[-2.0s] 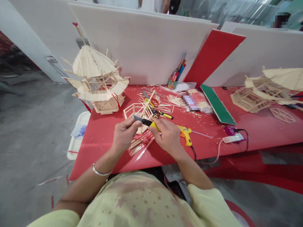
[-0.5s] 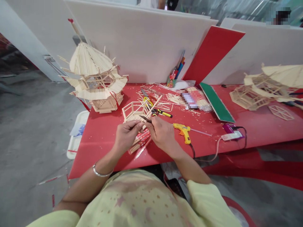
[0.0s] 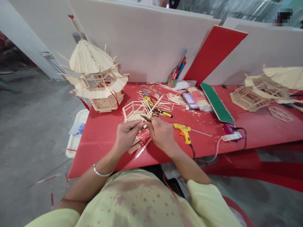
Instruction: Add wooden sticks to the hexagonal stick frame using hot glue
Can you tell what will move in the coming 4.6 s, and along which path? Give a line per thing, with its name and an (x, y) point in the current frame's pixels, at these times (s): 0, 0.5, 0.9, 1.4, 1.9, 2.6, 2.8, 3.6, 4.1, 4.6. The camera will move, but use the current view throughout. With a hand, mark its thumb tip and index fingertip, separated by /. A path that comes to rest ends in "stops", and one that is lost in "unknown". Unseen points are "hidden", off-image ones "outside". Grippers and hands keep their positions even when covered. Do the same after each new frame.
yellow utility knife: (148, 120) (147, 121) (149, 120) (146, 122) (148, 121) (147, 122) (147, 120) (176, 111) stops
long wooden stick: (151, 110) (151, 113) (152, 112) (147, 109) (147, 107) (144, 108) (144, 108) (141, 109) stops
left hand: (146, 123)/(145, 128) (145, 124)/(146, 125) (146, 124)/(147, 125) (143, 121)/(144, 124) (145, 121)/(143, 125) (144, 122)/(141, 126) (143, 121)/(142, 126) (135, 106)/(136, 107) (127, 104)/(128, 105) (125, 105)/(126, 106)
right hand: (144, 124)/(149, 125) (144, 124)/(148, 126) (146, 122)/(146, 128) (150, 125)/(145, 116) (152, 122)/(147, 113) (150, 122)/(144, 113) (154, 119)/(147, 111) (152, 108)/(150, 110) (151, 110)/(150, 111) (154, 110)/(153, 111)

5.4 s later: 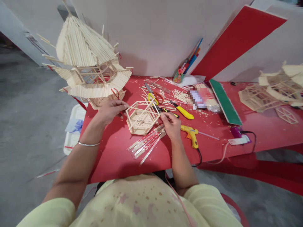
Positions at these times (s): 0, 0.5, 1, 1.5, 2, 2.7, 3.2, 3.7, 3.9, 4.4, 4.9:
long wooden stick: (144, 111) (144, 111) (144, 112) (144, 112) (144, 112) (144, 112) (152, 109) (149, 99) (140, 95) (129, 97) (117, 99)
yellow hot glue gun: (191, 134) (191, 134) (191, 134) (191, 134) (191, 134) (191, 134) (191, 134) (189, 132) (189, 131) (187, 120) (148, 101)
left hand: (130, 106)/(128, 108) (130, 108)/(127, 110) (130, 110)/(127, 110) (129, 109)/(127, 110) (129, 109)/(128, 110) (128, 110)/(127, 109) (140, 111)/(141, 115) (140, 105)/(143, 103) (138, 105)/(138, 100) (129, 105)/(128, 102) (118, 106)/(118, 103)
right hand: (162, 114)/(160, 114) (162, 114)/(160, 114) (162, 113)/(159, 113) (162, 115)/(159, 114) (162, 115)/(159, 114) (162, 115)/(159, 114) (162, 114)/(158, 114) (192, 140)/(195, 134) (192, 140)/(195, 136) (183, 132)/(185, 127) (149, 110)/(155, 103)

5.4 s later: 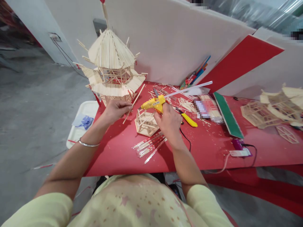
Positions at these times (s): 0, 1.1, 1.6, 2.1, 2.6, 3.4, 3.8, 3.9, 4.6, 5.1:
long wooden stick: (134, 103) (134, 108) (141, 104) (160, 92) (169, 104) (162, 108) (166, 109) (166, 107) (166, 108) (167, 110)
yellow hot glue gun: (155, 104) (156, 103) (171, 111) (178, 116) (188, 122) (187, 122) (184, 114) (182, 114) (182, 115) (197, 144)
left hand: (134, 108)/(133, 107) (135, 112)/(134, 112) (136, 110)/(137, 110) (155, 101)/(154, 99) (159, 108)/(162, 108) (151, 110)/(154, 113) (159, 112)/(157, 114) (158, 112)/(157, 114) (159, 113)/(156, 114) (157, 109)/(157, 109)
right hand: (158, 111)/(162, 107) (159, 111)/(163, 107) (172, 118)/(176, 114) (178, 123)/(182, 121) (187, 130)/(192, 127) (187, 130)/(190, 127) (182, 123)/(186, 121) (181, 122)/(185, 119) (181, 123)/(184, 120) (200, 144)/(203, 147)

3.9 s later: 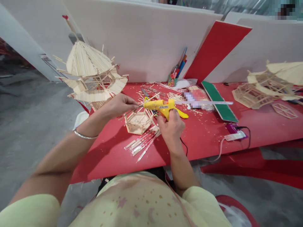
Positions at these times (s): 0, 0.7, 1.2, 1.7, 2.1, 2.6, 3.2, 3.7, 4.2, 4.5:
long wooden stick: (145, 103) (144, 104) (147, 105) (145, 108) (138, 108) (138, 109) stops
yellow hot glue gun: (161, 107) (162, 108) (186, 134) (187, 137) stops
left hand: (138, 108)/(138, 111) (138, 109)/(137, 111) (137, 107)/(138, 106) (135, 106)/(137, 106) (119, 102)/(120, 104) (119, 105)/(119, 107) (120, 107)/(120, 108) stops
right hand: (162, 114)/(166, 111) (162, 116)/(165, 113) (188, 134)/(193, 136) (157, 108)/(156, 107) (158, 110)/(157, 109) (156, 111)/(155, 110) stops

